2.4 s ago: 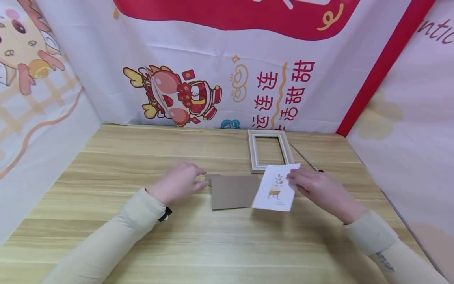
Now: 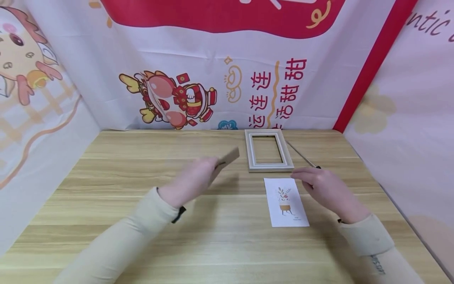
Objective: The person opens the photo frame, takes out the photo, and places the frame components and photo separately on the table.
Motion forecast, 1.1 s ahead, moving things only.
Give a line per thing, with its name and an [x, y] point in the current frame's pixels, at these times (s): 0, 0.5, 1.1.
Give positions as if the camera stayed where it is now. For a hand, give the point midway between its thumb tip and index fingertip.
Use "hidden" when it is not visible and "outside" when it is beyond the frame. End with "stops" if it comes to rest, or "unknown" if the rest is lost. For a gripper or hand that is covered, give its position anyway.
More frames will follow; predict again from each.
brown cardboard frame backing: [224, 160] [207, 173] [212, 195]
left hand: [215, 169] [194, 167] [197, 190]
right hand: [292, 177] [291, 174] [283, 170]

